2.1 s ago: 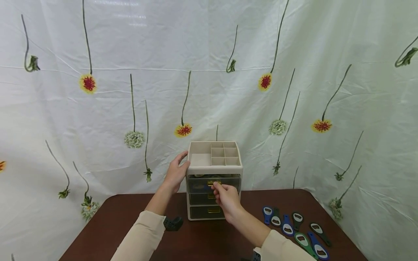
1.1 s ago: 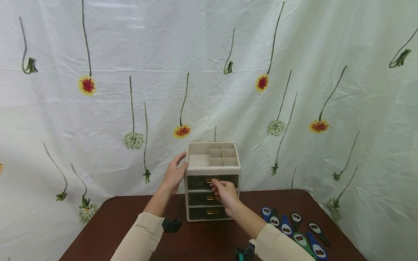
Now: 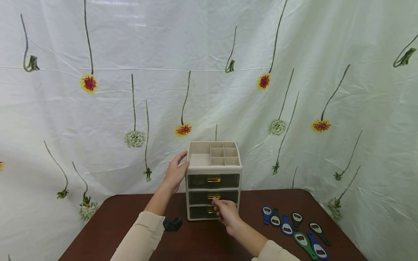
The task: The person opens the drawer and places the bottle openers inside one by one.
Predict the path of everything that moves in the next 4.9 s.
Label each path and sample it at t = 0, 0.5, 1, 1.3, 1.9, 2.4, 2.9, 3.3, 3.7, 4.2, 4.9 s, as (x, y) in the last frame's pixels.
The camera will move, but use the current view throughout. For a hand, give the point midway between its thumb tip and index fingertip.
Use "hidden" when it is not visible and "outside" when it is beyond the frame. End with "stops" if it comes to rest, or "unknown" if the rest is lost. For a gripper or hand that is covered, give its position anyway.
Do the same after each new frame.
translucent drawer with gold handle: (214, 197) (214, 197) (214, 199) (214, 203) (214, 206) (213, 209) (215, 212) (215, 215) stops
right hand: (204, 200) (203, 196) (203, 199) (203, 201) (203, 207) (203, 211) (205, 216) (206, 220) (206, 224) (206, 229) (225, 225)

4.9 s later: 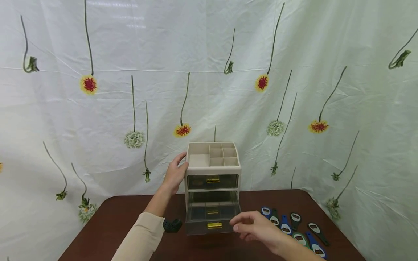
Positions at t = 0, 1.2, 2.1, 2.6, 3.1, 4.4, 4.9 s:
blue bottle opener: (266, 212) (266, 212) (265, 213) (264, 211) (264, 203) (237, 192) (212, 195)
right hand: (223, 224) (249, 197) (254, 208) (252, 206) (252, 200) (222, 189) (197, 192)

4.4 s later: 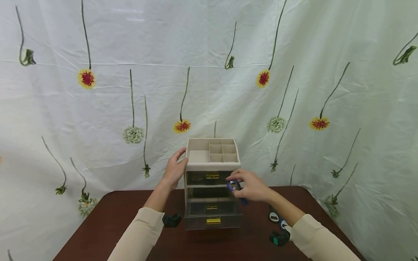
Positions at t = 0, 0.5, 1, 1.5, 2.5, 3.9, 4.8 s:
blue bottle opener: (236, 189) (211, 192) (199, 195) (197, 212) stops
right hand: (221, 186) (196, 189) (185, 192) (186, 189) (215, 188) (249, 197) (261, 210)

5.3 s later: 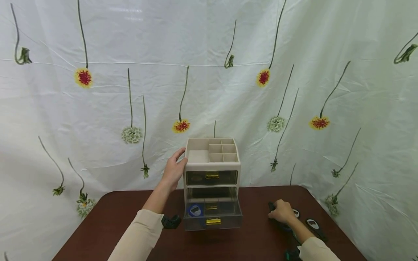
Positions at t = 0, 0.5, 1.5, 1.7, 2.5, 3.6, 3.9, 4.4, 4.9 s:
dark green bottle opener: (272, 210) (272, 205) (260, 190) (253, 190) (214, 196) (207, 205) stops
right hand: (263, 210) (262, 205) (250, 191) (243, 190) (204, 197) (201, 195) (212, 193) (236, 189) (261, 200)

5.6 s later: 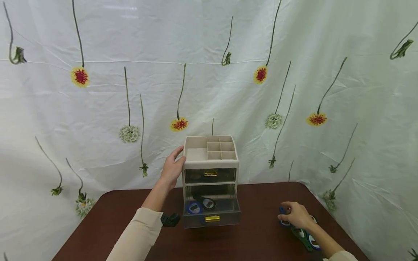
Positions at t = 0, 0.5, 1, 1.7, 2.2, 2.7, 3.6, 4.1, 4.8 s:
blue bottle opener: (283, 217) (284, 215) (282, 212) (272, 196) (254, 193) (228, 195) (221, 202) stops
right hand: (271, 210) (271, 215) (272, 211) (261, 196) (243, 194) (219, 197) (210, 193) (228, 190) (250, 194)

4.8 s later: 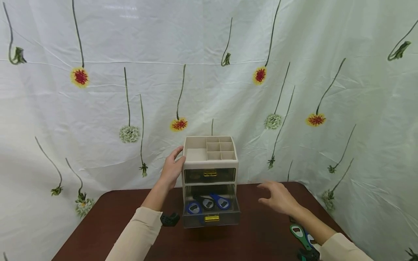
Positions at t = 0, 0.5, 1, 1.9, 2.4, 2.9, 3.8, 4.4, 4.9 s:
bright green bottle opener: (300, 234) (300, 234) (300, 234) (297, 231) (295, 227) (280, 209) (244, 190) (220, 193) (216, 202)
right hand: (249, 194) (265, 205) (276, 215) (280, 229) (277, 223) (263, 207) (228, 191) (207, 194) (203, 198)

